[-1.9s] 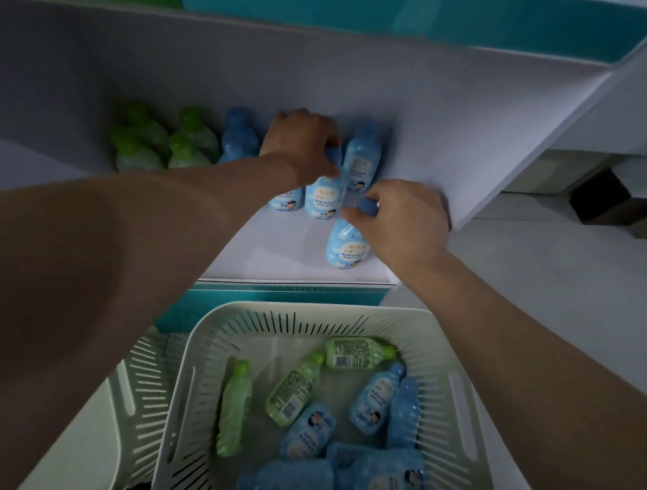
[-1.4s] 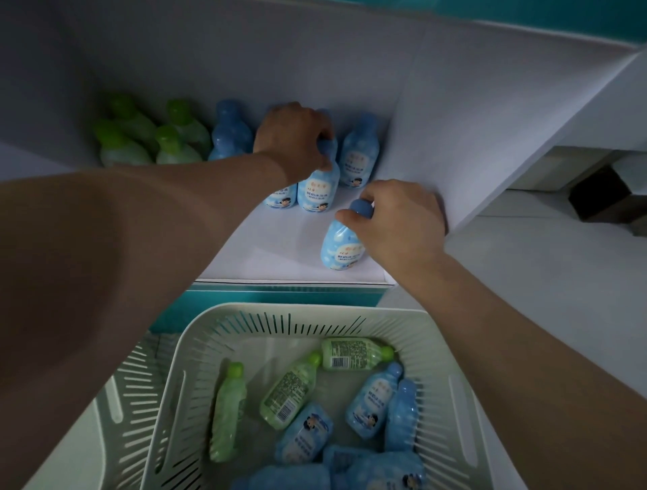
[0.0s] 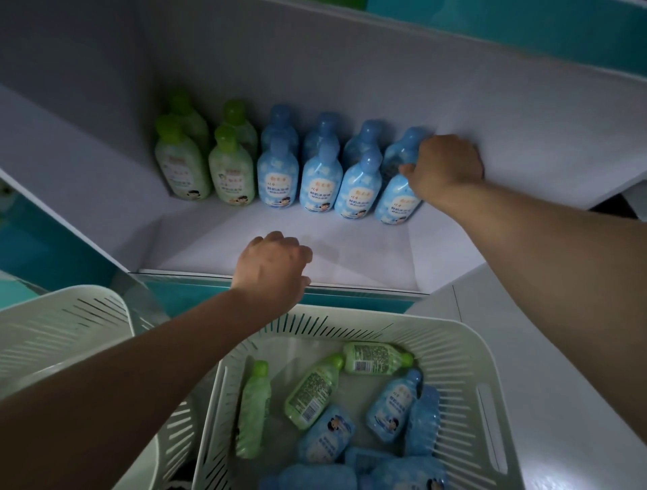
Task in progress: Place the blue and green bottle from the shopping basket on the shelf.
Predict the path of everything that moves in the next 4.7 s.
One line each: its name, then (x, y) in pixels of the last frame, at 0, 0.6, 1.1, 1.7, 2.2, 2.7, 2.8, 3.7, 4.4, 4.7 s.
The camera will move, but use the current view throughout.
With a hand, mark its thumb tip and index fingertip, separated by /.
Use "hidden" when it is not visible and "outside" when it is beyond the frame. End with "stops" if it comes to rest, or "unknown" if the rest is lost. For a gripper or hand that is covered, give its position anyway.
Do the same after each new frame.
blue baby wash bottle: (327, 436) (327, 436) (327, 436) (304, 448) (285, 458) (308, 377) (315, 371) (318, 227) (333, 230) (337, 231)
blue baby wash bottle: (393, 406) (393, 406) (393, 406) (392, 407) (380, 412) (361, 418) (337, 411) (381, 230) (401, 233) (401, 231)
left hand: (312, 268)/(311, 250) (316, 265)/(315, 248) (328, 321)/(331, 304) (336, 435)/(356, 407) (307, 423)/(308, 414) (316, 402)/(334, 359) (349, 360)/(343, 346) (351, 205)/(328, 185) (364, 207)/(342, 189) (369, 210)/(348, 194)
right hand: (405, 161)/(427, 156) (400, 164)/(425, 156) (375, 250)/(390, 260) (415, 425)/(408, 393) (395, 417)/(396, 401) (357, 394)/(357, 378) (340, 382)/(344, 369) (387, 198)/(404, 189) (405, 199)/(426, 182) (405, 197)/(428, 179)

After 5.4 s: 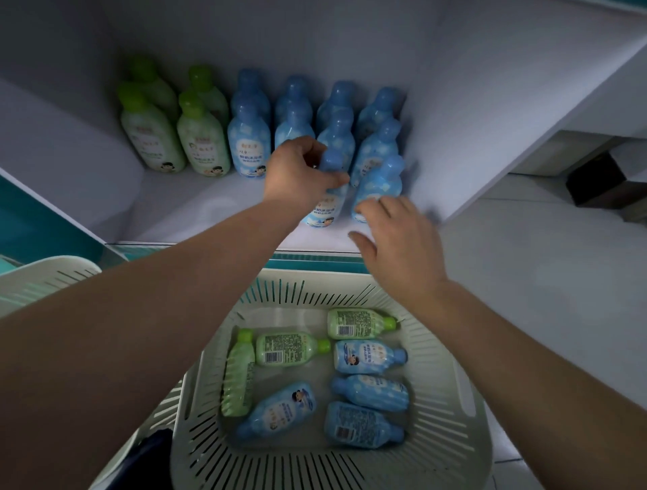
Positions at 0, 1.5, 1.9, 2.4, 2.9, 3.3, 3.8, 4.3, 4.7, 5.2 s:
blue baby wash bottle: (368, 357) (368, 357) (363, 359) (357, 360) (336, 349) (306, 303) (276, 180) (285, 183) stops
blue baby wash bottle: (278, 411) (278, 411) (290, 413) (298, 424) (295, 340) (259, 280) (218, 177) (215, 183) (216, 185) (233, 178)
left hand: (347, 177)/(331, 159) (311, 395)/(313, 377) (285, 441)/(275, 411) (281, 440)/(272, 419) (305, 329)/(288, 321) (281, 261)/(264, 249) (229, 152)/(212, 136) (224, 155)/(209, 142) (225, 158)/(212, 146) (234, 153)/(221, 150)
right hand: (355, 236)/(365, 217) (384, 370)/(380, 341) (381, 377)/(377, 339) (359, 378)/(360, 347) (334, 334)/(346, 325) (310, 282)/(302, 254) (281, 152)/(294, 133) (277, 155)/(288, 132) (276, 151)/(289, 129) (284, 173)/(294, 153)

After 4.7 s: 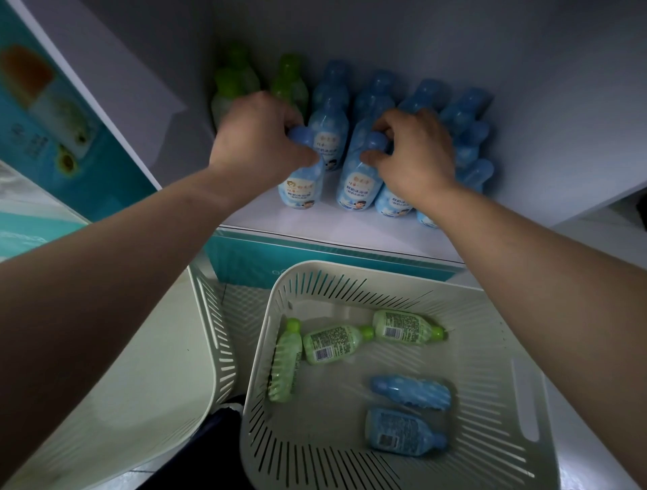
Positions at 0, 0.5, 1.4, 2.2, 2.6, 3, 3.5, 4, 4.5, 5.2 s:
blue baby wash bottle: (301, 175) (314, 169) stops
green baby wash bottle: (336, 343) (336, 343) (336, 343) (322, 337) (323, 354) (327, 337) (335, 310) (345, 274) (288, 201) (237, 186)
green baby wash bottle: (406, 326) (406, 326) (406, 326) (399, 327) (382, 334) (372, 324) (370, 330) (389, 305) (364, 241) (284, 182)
left hand: (317, 149)/(303, 136) (324, 145)/(309, 141) (337, 147)/(319, 115) (343, 354)/(369, 322) (342, 375)/(363, 356) (367, 377)/(365, 355) (337, 330)/(345, 325) (356, 256)/(377, 235) (273, 165)/(307, 125) (194, 149)/(239, 121)
right hand: (361, 146)/(376, 124) (370, 170)/(384, 149) (365, 254)/(365, 259) (416, 351)/(420, 312) (390, 361)/(399, 316) (376, 335)/(378, 320) (370, 344)/(378, 331) (384, 288)/(403, 270) (354, 204)/(384, 191) (261, 143)/(293, 137)

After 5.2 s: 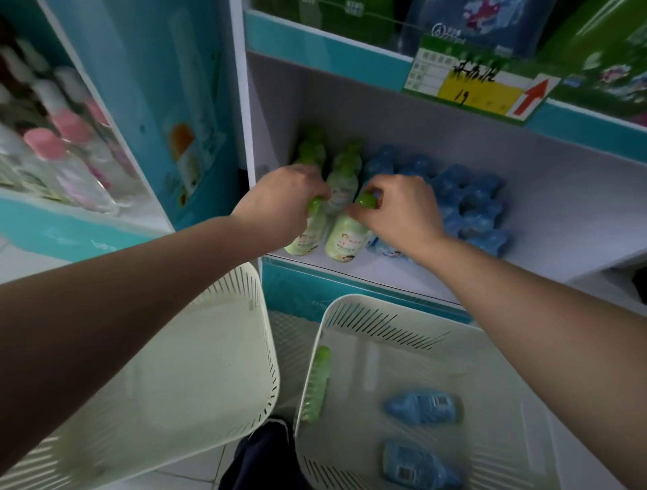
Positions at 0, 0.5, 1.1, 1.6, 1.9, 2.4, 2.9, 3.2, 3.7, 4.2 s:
blue baby wash bottle: (424, 408) (424, 408) (424, 408) (424, 408) (424, 408) (424, 408) (424, 408) (424, 408) (428, 407) (420, 378)
blue baby wash bottle: (418, 467) (418, 467) (418, 467) (418, 467) (418, 467) (418, 467) (418, 467) (418, 467) (424, 470) (362, 389)
green baby wash bottle: (307, 229) (302, 227) (300, 226) (293, 211) (295, 211) (297, 212) (285, 200) stops
green baby wash bottle: (350, 231) (335, 214) (333, 213) stops
left hand: (298, 204)/(330, 188) (287, 198)/(322, 181) (284, 199)/(319, 190) (290, 180)/(299, 184) unknown
right hand: (344, 204)/(364, 201) (327, 191)/(342, 187) (327, 193)/(344, 187) (342, 269)/(345, 265) (359, 287)/(362, 288) (378, 300)/(380, 302) (436, 385)/(434, 384) (443, 416)/(442, 408) (425, 421)/(420, 389) (403, 391)/(409, 365)

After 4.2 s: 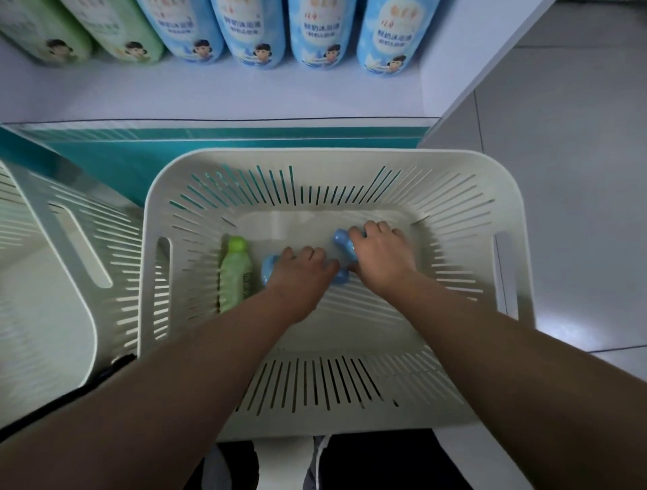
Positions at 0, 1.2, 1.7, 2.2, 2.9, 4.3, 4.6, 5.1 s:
blue baby wash bottle: (356, 243) (365, 257) (379, 112) (407, 29) (404, 51) (406, 23) stops
blue baby wash bottle: (301, 271) (283, 212) (257, 63) (233, 3) (255, 10) (323, 45) (304, 18) (304, 18)
left hand: (314, 294)/(331, 260) (286, 177)/(295, 159) outside outside outside outside (274, 118)/(283, 97) (154, 161)/(154, 147)
right hand: (350, 260)/(354, 228) (380, 228)/(365, 219) (432, 59)/(404, 13) outside outside (366, 195)/(359, 193) (312, 224)/(313, 220) (233, 271)/(247, 237)

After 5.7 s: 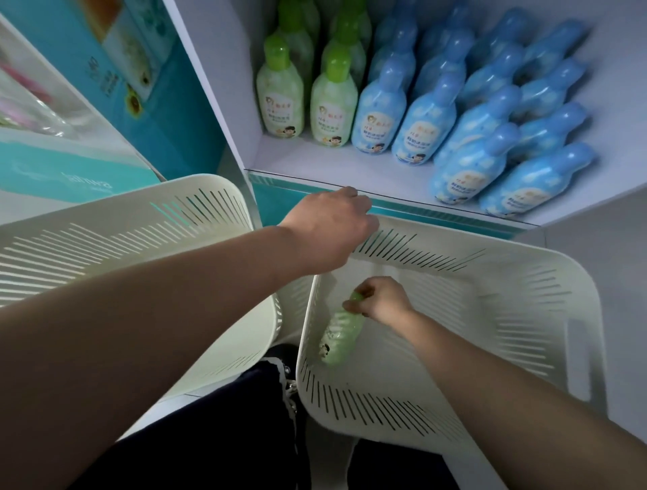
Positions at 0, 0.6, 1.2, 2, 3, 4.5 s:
green baby wash bottle: (280, 93) (280, 93) (280, 93) (280, 93) (287, 83) (296, 103)
green baby wash bottle: (342, 331) (374, 232) (291, 124) (283, 133) (280, 138) (280, 138)
left hand: (353, 226)/(362, 222) (337, 172)/(337, 158) (260, 153)/(266, 147) (244, 141)/(263, 131) (258, 92)/(275, 88) (279, 46)/(290, 40)
right hand: (340, 308)/(353, 296) (377, 215)/(374, 180) (286, 105)/(280, 69) (272, 112)/(264, 72) (339, 60)/(326, 41) (332, 61)/(325, 47)

